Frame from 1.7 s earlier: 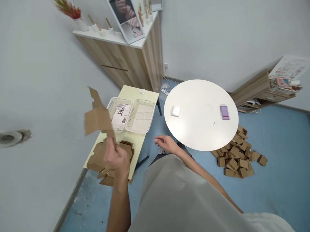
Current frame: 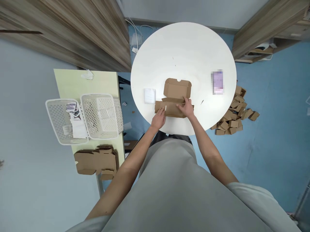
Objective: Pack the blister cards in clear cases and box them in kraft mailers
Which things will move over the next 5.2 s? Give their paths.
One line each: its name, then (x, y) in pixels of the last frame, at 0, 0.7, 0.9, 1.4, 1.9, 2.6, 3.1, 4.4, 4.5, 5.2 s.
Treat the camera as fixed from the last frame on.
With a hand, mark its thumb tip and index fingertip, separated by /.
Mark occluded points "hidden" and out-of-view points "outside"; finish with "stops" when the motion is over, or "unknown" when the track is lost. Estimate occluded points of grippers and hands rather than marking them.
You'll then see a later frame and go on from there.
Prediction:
small case with white card inside: (150, 96) (150, 96) (150, 96) (150, 96) (150, 96) (150, 96) (150, 96) (151, 95) (151, 95) (166, 120)
left hand: (165, 116)/(166, 109) (163, 111)/(166, 106) (164, 111)/(165, 104) (166, 110)/(162, 105) (169, 111)/(166, 108) (164, 111)/(165, 110) (165, 111)/(166, 109) (154, 100)/(144, 94) (154, 101)/(147, 94) (166, 125)/(162, 118)
right hand: (177, 104)/(183, 96) (179, 118)/(182, 102) (180, 118)/(182, 103) (179, 117)/(183, 102) (179, 117)/(182, 102) (185, 112)/(190, 102) (184, 118)/(183, 117) (186, 115)/(188, 119) (188, 116)/(189, 120) (166, 123)/(168, 115)

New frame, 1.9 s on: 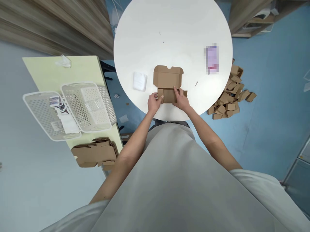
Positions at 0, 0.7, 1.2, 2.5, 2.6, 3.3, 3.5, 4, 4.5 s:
small case with white card inside: (139, 81) (139, 81) (139, 81) (140, 81) (141, 81) (158, 106) (166, 102) (167, 98) (167, 98)
left hand: (162, 97)/(158, 94) (157, 98)/(157, 96) (158, 98)/(158, 96) (144, 87)/(132, 80) (145, 87)/(135, 80) (159, 111)/(155, 104) (164, 104)/(160, 98) (163, 100)/(164, 99) (161, 97)/(162, 97)
right hand: (172, 103)/(174, 86) (178, 97)/(183, 85) (178, 103)/(177, 102) (180, 99)/(183, 104) (182, 101)/(184, 105) (159, 110)/(160, 101) (167, 103)/(170, 104) (170, 98)/(171, 99) (170, 98)/(172, 99)

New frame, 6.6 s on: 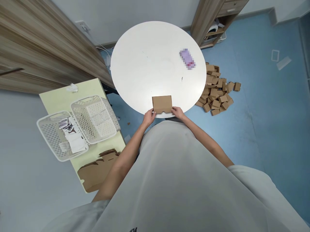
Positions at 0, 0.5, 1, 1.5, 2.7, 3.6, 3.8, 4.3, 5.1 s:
brown kraft mailer box: (162, 104) (162, 105) (161, 103) (162, 102) (164, 109) (209, 106) (221, 100) (251, 83) hidden
left hand: (155, 113)/(156, 109) (154, 111)/(156, 110) (153, 108)/(154, 108) (153, 101)/(153, 104) (157, 107)/(152, 107) (204, 108)/(198, 106) (217, 103)/(212, 100) (246, 91)/(244, 86) (218, 99)/(213, 98)
right hand: (171, 110)/(169, 111) (172, 110)/(171, 109) (172, 107)/(169, 105) (171, 99)/(172, 103) (173, 104)/(172, 104) (222, 102)/(218, 104) (236, 97)/(231, 99) (257, 92)/(250, 94) (216, 99)/(212, 100)

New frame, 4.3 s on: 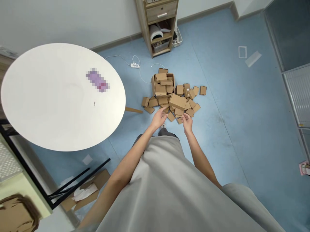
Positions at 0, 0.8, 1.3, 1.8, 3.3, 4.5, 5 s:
left hand: (167, 114)/(167, 108) (107, 139)/(109, 135) (36, 185)/(50, 174) outside/(0, 188) outside outside outside
right hand: (182, 114)/(182, 113) (111, 137)/(115, 134) (40, 189)/(53, 180) outside outside outside outside

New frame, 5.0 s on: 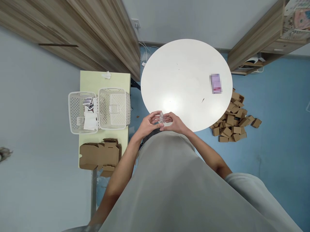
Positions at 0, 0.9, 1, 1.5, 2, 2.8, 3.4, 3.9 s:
clear hinged plastic case: (162, 120) (166, 120) (167, 119) (164, 121) (166, 120) (165, 126) (164, 113) (161, 112)
left hand: (164, 125)/(163, 112) (168, 125)/(167, 113) (168, 125)/(167, 114) (163, 120)/(164, 115) (163, 121)/(165, 110) (161, 128)/(162, 113) (158, 119)/(160, 112) (159, 118)/(158, 109)
right hand: (159, 131)/(162, 117) (164, 131)/(166, 119) (164, 131)/(167, 119) (164, 132)/(163, 117) (166, 131)/(163, 113) (172, 128)/(167, 119) (167, 105)/(165, 104) (166, 108)/(166, 113)

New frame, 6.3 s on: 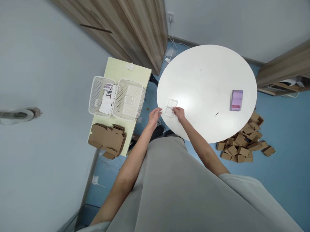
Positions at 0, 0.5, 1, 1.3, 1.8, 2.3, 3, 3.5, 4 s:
white blister card: hidden hidden hidden hidden hidden hidden (95, 101) (125, 107) (154, 114)
left hand: (160, 108)/(160, 107) (143, 112)/(145, 110) (105, 110)/(103, 105) (100, 102)/(96, 98) (112, 99)/(111, 95) unknown

